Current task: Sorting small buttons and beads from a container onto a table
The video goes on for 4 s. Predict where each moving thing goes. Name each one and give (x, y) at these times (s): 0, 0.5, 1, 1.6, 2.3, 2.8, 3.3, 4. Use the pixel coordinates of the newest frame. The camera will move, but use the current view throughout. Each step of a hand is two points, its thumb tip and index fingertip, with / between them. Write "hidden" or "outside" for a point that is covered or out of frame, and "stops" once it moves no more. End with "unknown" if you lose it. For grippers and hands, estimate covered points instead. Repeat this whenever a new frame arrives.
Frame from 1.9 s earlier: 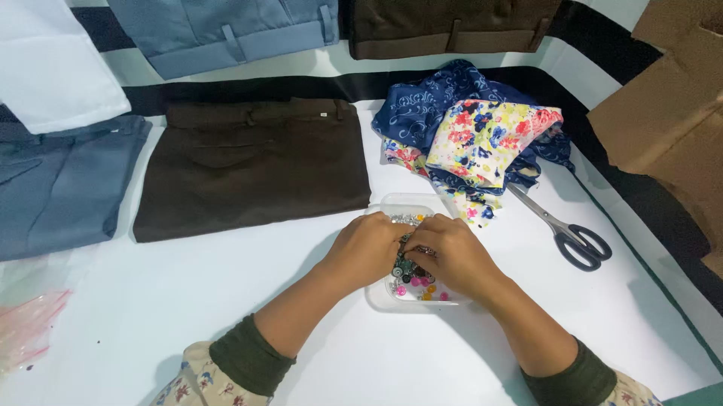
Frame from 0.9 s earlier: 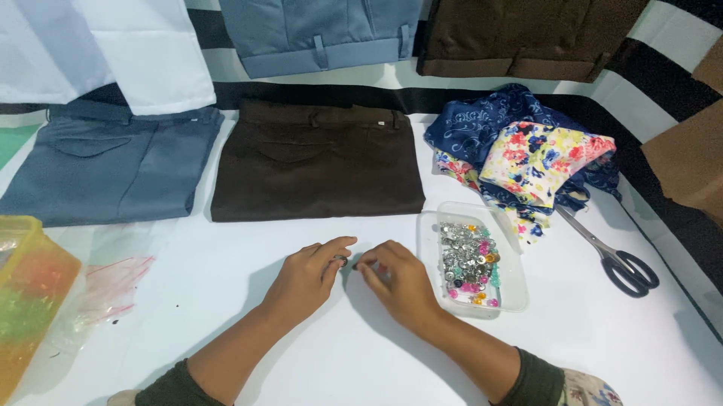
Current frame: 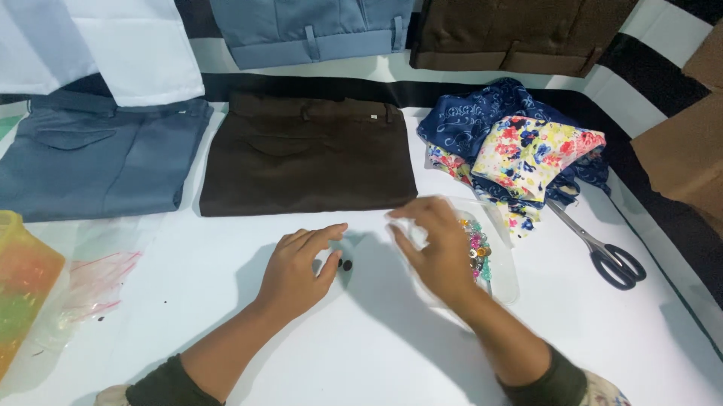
dark round button: hidden hidden hidden hidden (406, 237) (333, 257) (335, 273) (335, 273)
dark round button: hidden hidden hidden hidden (450, 211) (361, 266) stops
left hand: (335, 253)/(345, 232) (444, 261)/(448, 252) (436, 254)/(437, 251) (440, 251)/(442, 253) (410, 244)/(412, 234) (337, 261)/(340, 253) (355, 263)/(360, 247) (454, 260)/(460, 260)
right hand: (394, 228)/(390, 216) (468, 269)/(462, 264) (470, 272)/(462, 263) (467, 265)/(460, 256) (456, 220)/(458, 214) (366, 269)/(367, 265) (375, 256)/(380, 249) (475, 255)/(480, 251)

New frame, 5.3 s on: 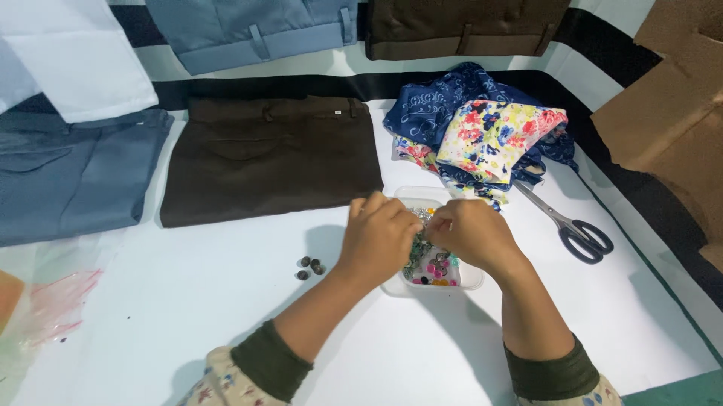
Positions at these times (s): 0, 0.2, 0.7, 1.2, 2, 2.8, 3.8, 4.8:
dark round button: hidden (375, 224) (302, 277) stops
left hand: (416, 225)/(414, 226) (370, 223)/(367, 222) (294, 283)/(293, 282) (298, 277)/(297, 276) (402, 263)/(407, 269) (411, 250)/(417, 250) (292, 278)/(299, 272) (309, 295)/(312, 290)
right hand: (433, 236)/(433, 231) (414, 208)/(416, 203) (329, 273)/(327, 271) (321, 280)/(323, 272) (462, 235)/(457, 228) (461, 230)/(457, 233) (332, 284)/(329, 285) (336, 290)/(327, 286)

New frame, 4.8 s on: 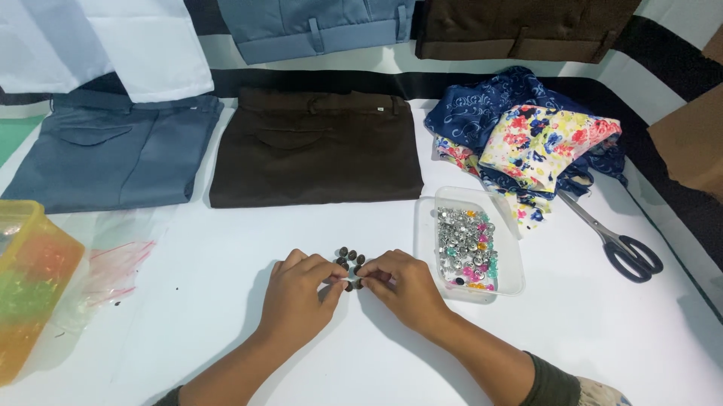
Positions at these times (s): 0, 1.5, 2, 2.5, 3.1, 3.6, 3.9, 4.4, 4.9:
small clear zip bag: (116, 266) (116, 266) (116, 266) (102, 281) (98, 272) (252, 255) (291, 231) (287, 236) (301, 240)
left hand: (341, 283)/(344, 279) (257, 267)/(259, 255) (129, 297)/(102, 277) (110, 300)/(111, 293) (85, 273)/(93, 271) (252, 256)/(257, 248) (294, 228)/(290, 229) (287, 232)/(284, 243) (321, 265)/(311, 218)
right hand: (367, 281)/(358, 276) (275, 363)/(272, 364) (163, 293)/(149, 284) (125, 282)/(128, 284) (127, 262)/(127, 248) (264, 259)/(264, 241) (316, 220)/(315, 199) (298, 241)/(295, 240) (306, 248)/(307, 238)

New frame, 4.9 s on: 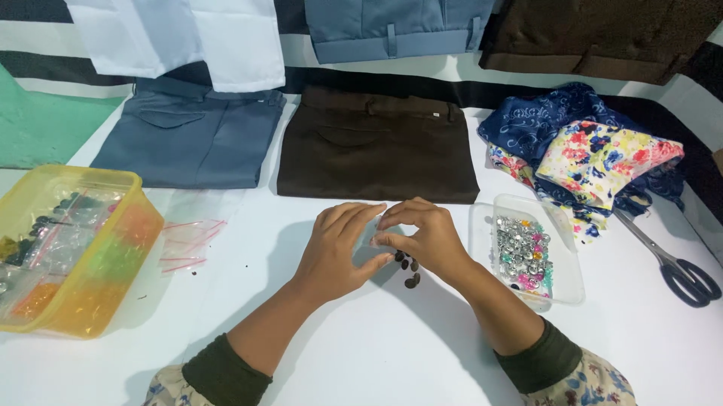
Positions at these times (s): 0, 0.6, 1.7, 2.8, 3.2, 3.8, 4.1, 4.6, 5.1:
small clear zip bag: (376, 229) (357, 231) (364, 232) (361, 238) (354, 243) (359, 245) (357, 246) (359, 245) (363, 244)
dark round button: (401, 249) (401, 249) (369, 217) hidden hidden hidden hidden hidden hidden
dark round button: (409, 253) (409, 253) (409, 253) (409, 253) (409, 253) (409, 253) (409, 253) (409, 252) (381, 224)
dark round button: (399, 256) (399, 256) (399, 256) (382, 211) hidden hidden hidden hidden hidden
left hand: (388, 256)/(384, 210) (379, 243)/(369, 210) (383, 243)/(362, 200) (380, 237)/(360, 198) (373, 231)/(356, 198) (378, 247)/(370, 210) (380, 252)/(372, 221) (381, 251)/(371, 217) (383, 250)/(373, 215)
right hand: (375, 238)/(377, 229) (395, 230)/(392, 225) (375, 221)/(371, 215) (387, 210)/(388, 206) (377, 231)/(368, 224) (380, 234)/(377, 241) (404, 221)/(404, 220) (407, 246)/(410, 250) (379, 220)/(380, 214)

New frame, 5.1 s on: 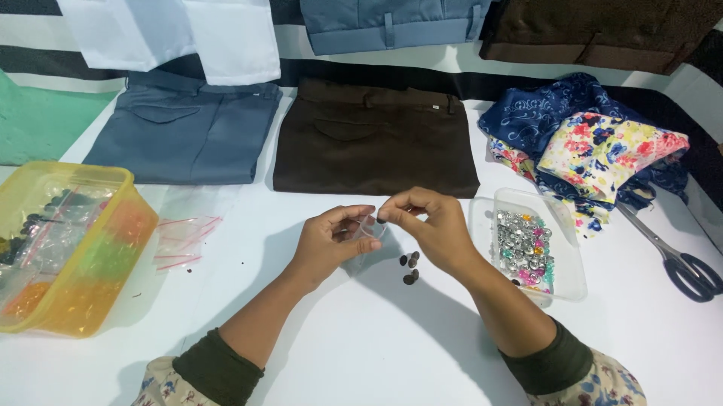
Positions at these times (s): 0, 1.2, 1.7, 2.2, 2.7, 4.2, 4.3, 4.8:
dark round button: (403, 261) (395, 200) hidden hidden hidden hidden hidden hidden
dark round button: (415, 256) (415, 256) (415, 256) (398, 216) hidden hidden hidden hidden
right hand: (379, 216)/(380, 210) (398, 201)/(400, 195) (419, 240)/(416, 244) (406, 216)/(400, 208) (409, 229)/(403, 223) (409, 257)/(405, 257) (411, 264)/(410, 262) (409, 278)/(408, 278)

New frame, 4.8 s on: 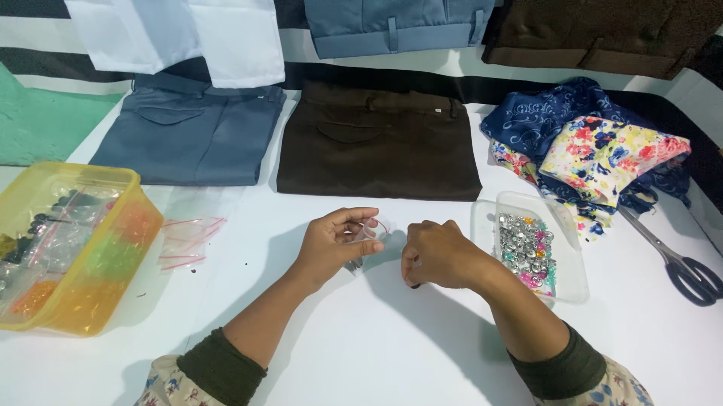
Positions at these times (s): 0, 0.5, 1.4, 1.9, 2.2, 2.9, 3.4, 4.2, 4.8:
small clear zip bag: (364, 242) (364, 243) (361, 238) (366, 234) (369, 238) (372, 237) (235, 262) (8, 294) (63, 247)
dark round button: (413, 284) (397, 271) hidden hidden hidden hidden hidden hidden hidden
dark round button: (418, 275) (418, 275) (418, 279) (388, 225) hidden hidden hidden hidden hidden
left hand: (384, 250)/(377, 214) (384, 250)/(377, 214) (379, 240)/(374, 210) (377, 235)/(376, 206) (375, 232)/(378, 207) (370, 238)/(369, 228) (172, 280)/(176, 277) outside outside
right hand: (409, 279)/(408, 279) (401, 269)/(400, 268) (421, 273)/(414, 272) (390, 227)/(391, 223) (380, 230)/(380, 217) (373, 224)/(367, 201) (235, 261)/(218, 237) (42, 292)/(11, 321) (186, 252)/(156, 255)

